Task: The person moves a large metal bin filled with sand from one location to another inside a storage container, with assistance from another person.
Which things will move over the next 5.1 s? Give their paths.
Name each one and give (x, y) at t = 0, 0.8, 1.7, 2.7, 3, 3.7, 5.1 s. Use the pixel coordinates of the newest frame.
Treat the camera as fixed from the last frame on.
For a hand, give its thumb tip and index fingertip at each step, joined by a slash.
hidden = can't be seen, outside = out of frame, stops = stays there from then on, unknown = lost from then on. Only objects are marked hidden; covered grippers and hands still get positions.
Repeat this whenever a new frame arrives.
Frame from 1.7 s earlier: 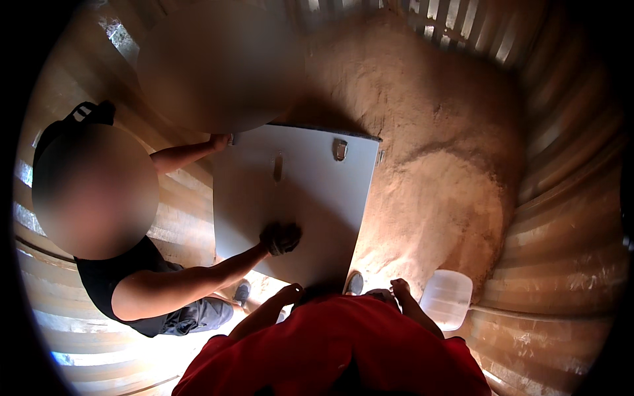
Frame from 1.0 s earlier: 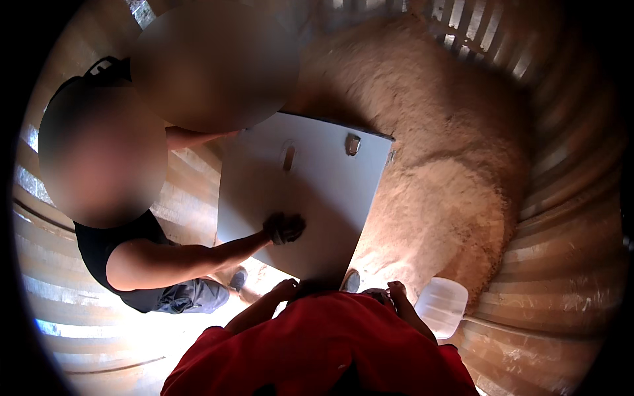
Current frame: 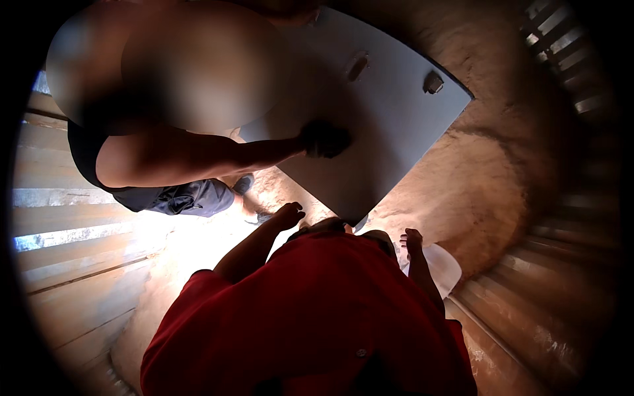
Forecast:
left hand: (303, 215)/(301, 210) (257, 235)/(257, 234) (270, 231)/(268, 230) (295, 227)/(290, 224) (293, 230)/(290, 226) (252, 245)/(249, 244) (271, 238)/(267, 237)
right hand: (406, 230)/(404, 231) (376, 259)/(376, 260) (385, 237)/(385, 238) (390, 212)/(387, 215) (382, 206)/(373, 207) (355, 219)/(352, 214) (343, 213)/(341, 216)

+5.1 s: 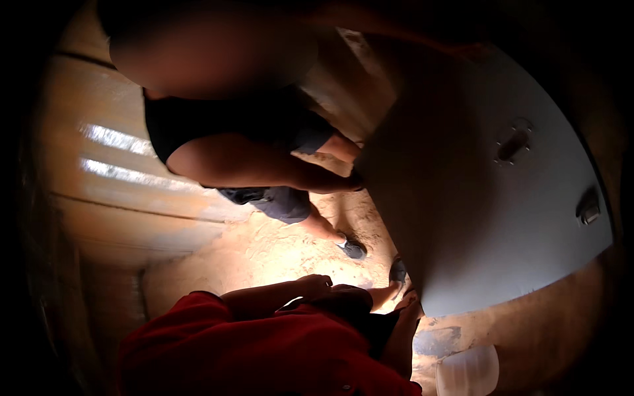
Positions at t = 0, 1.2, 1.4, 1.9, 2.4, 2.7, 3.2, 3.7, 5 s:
large gray metal bin with casters: (480, 188) (479, 164) (474, 160) (470, 173) (474, 183) (467, 168) (477, 176) (484, 200) (476, 199)
left hand: (332, 290)/(331, 285) (382, 235)/(394, 233) (374, 236)/(391, 234) (384, 230)/(395, 231) (390, 244)/(392, 247) (388, 247)/(389, 249) (391, 251)/(391, 254) (421, 317)/(426, 314) (442, 326)/(442, 314)
right hand: (421, 291)/(417, 294) (423, 320)/(419, 324) (427, 321)/(419, 326) (417, 328)/(417, 328) (416, 333)/(414, 333) (426, 331)/(419, 334) (437, 320)/(424, 323) (430, 335)/(439, 331) (599, 176)/(595, 182)

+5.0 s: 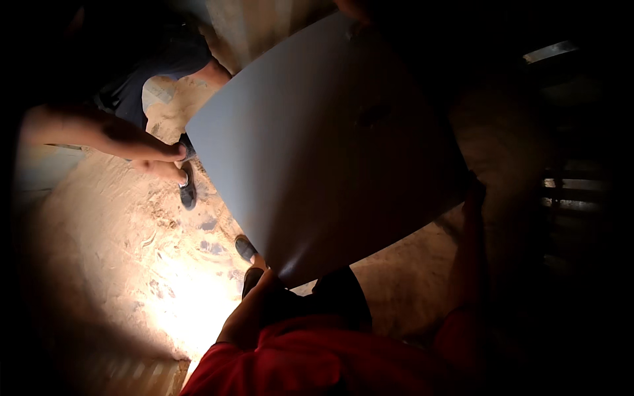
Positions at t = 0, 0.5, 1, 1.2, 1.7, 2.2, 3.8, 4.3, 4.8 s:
large gray metal bin with casters: (332, 153) (311, 172) (280, 151) (278, 162) (287, 157) (286, 168) (328, 172) (330, 146) (347, 148)
left hand: (290, 273)/(288, 261) (250, 291)/(250, 278) (245, 287)/(243, 272) (249, 289)/(247, 275) (243, 288)/(239, 279) (256, 293)/(252, 275) (331, 204)/(332, 192) (396, 108)/(359, 108) (405, 111)/(372, 114)
right hand: (468, 173)/(462, 176) (443, 225)/(443, 229) (417, 176)/(417, 182) (416, 172)/(416, 177) (421, 181)/(422, 181) (420, 195)/(421, 198) (448, 192)/(453, 190) (399, 276)/(406, 270) (434, 233)/(452, 230)

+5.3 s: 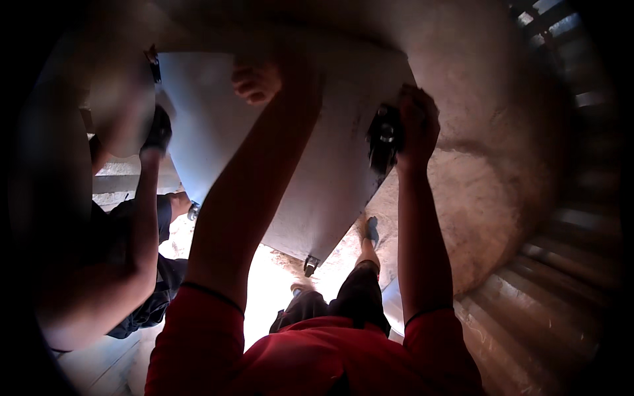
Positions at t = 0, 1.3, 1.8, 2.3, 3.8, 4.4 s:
large gray metal bin with casters: (282, 139) (299, 136) (292, 122) (275, 136) (276, 150) (269, 150)
left hand: (263, 44)/(245, 68) outside (322, 138)/(320, 130) (284, 335)/(282, 333) (279, 316)/(282, 315) (295, 330)/(299, 327)
right hand: (401, 103)/(407, 93) (417, 44)/(412, 54) (418, 68)/(418, 71) (400, 197)/(410, 188) (365, 120)/(375, 104) (250, 192)/(238, 169)

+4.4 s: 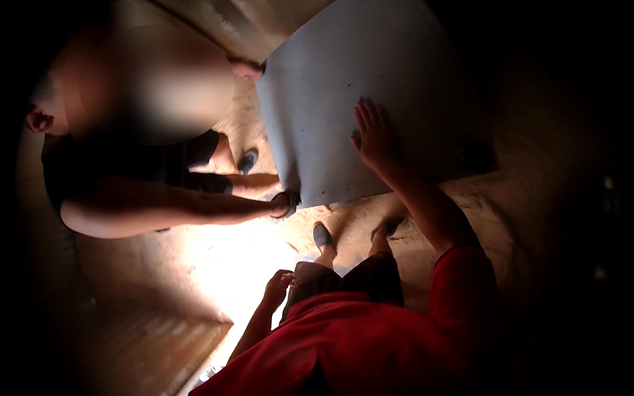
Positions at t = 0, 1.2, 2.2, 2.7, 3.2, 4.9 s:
large gray metal bin with casters: (371, 104) (375, 108) (386, 120) (366, 110) (382, 109) (382, 109)
left hand: (289, 278)/(292, 276) (288, 285)/(291, 284) (332, 284)/(332, 283) (333, 280)/(331, 278) (296, 272)/(297, 273) (213, 269)/(214, 268)
right hand: (349, 137)/(353, 109) (446, 96)/(468, 70) (494, 119)/(496, 112) (498, 141)/(498, 135) (453, 280)/(451, 278) (287, 345)/(285, 343)

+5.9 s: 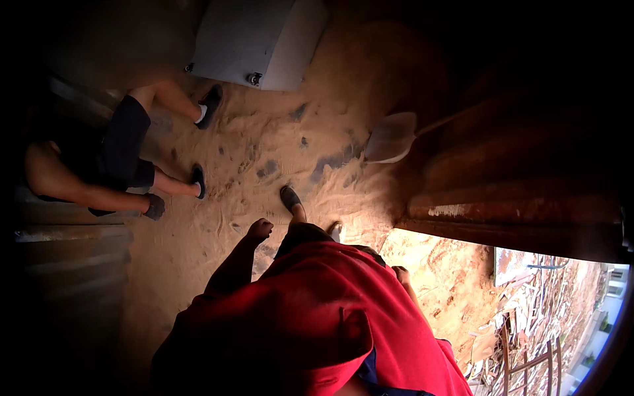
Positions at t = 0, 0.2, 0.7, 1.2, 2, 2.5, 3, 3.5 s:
large gray metal bin with casters: (260, 40) (260, 40) (260, 40) (260, 40) (260, 40) (266, 35) (268, 35) (274, 32)
left hand: (272, 224)/(271, 227) (281, 221)/(281, 221) (270, 238)/(267, 240) (269, 223)/(269, 224) (246, 99)/(242, 107) (254, 86)/(260, 92) (265, 78)/(261, 83) (262, 75)/(263, 81)
right hand: (393, 267)/(391, 266) (392, 257)/(389, 257) (388, 256)/(386, 257) (384, 226)/(380, 227) (291, 4)/outside outside outside outside

